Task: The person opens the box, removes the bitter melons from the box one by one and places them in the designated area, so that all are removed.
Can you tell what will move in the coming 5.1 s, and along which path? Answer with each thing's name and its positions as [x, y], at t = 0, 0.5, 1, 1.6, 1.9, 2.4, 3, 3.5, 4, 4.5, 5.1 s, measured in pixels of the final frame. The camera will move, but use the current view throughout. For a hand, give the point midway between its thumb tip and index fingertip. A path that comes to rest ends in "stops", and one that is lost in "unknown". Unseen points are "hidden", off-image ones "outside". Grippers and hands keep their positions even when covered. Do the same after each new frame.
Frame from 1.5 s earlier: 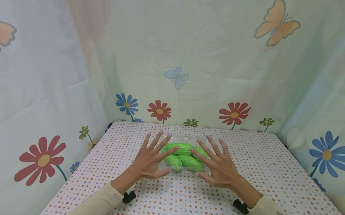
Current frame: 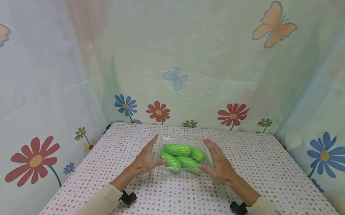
left hand: [169, 147] [167, 147] [166, 149] [167, 151] [167, 153] [168, 156] [168, 161] [167, 163] [167, 164] [167, 165] [162, 162]
right hand: [209, 152] [214, 147] [213, 150] [211, 156] [209, 156] [209, 159] [210, 163] [211, 166] [210, 168] [210, 169] [212, 157]

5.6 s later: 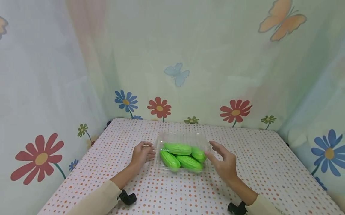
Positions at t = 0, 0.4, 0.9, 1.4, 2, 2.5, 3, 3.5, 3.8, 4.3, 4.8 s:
left hand: [159, 146] [165, 141] [167, 140] [167, 141] [167, 144] [168, 146] [168, 145] stops
right hand: [215, 147] [216, 140] [217, 134] [217, 125] [215, 125] [215, 128] [214, 131] [211, 134] [211, 137] [212, 137] [214, 135]

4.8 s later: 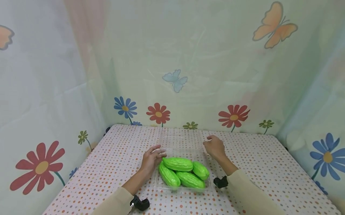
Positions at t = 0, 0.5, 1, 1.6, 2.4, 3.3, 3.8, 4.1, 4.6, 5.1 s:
green bitter melon: [178, 164] [178, 164] [178, 164] [178, 164] [174, 165] [183, 149] [189, 145] [196, 143] [206, 141] [209, 148]
right hand: [213, 140] [206, 139] [197, 145] [186, 156] [181, 164] [191, 147] [197, 142] [204, 140] [215, 140] [217, 147]

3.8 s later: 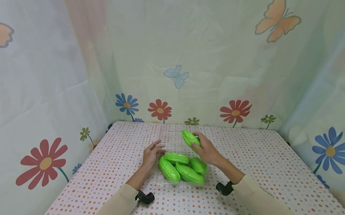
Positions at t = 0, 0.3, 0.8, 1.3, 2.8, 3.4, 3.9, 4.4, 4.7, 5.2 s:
green bitter melon: [191, 140] [198, 139] [208, 137] [210, 144] [210, 150] stops
right hand: [199, 138] [206, 136] [216, 136] [219, 142] [220, 144] [215, 140] [206, 143] [201, 150] [200, 156] [201, 165]

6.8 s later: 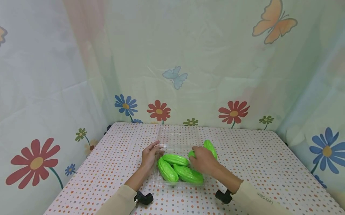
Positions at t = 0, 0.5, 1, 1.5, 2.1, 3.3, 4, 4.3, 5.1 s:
green bitter melon: [194, 156] [193, 154] [195, 149] [196, 146] [197, 144] [211, 139] [220, 143] [220, 145] [218, 149]
right hand: [199, 152] [197, 148] [196, 146] [198, 143] [203, 137] [221, 131] [231, 133] [231, 136] [229, 141]

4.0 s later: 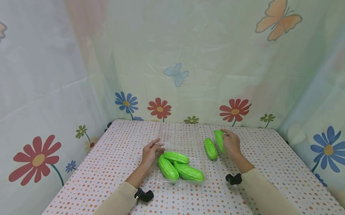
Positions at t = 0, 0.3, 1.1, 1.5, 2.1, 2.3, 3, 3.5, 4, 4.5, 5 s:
green bitter melon: [220, 142] [221, 143] [219, 148] stops
right hand: [232, 132] [232, 134] [230, 139] [230, 141] [230, 138] [228, 135] [211, 136] [199, 149] [195, 163] [193, 169] [194, 171]

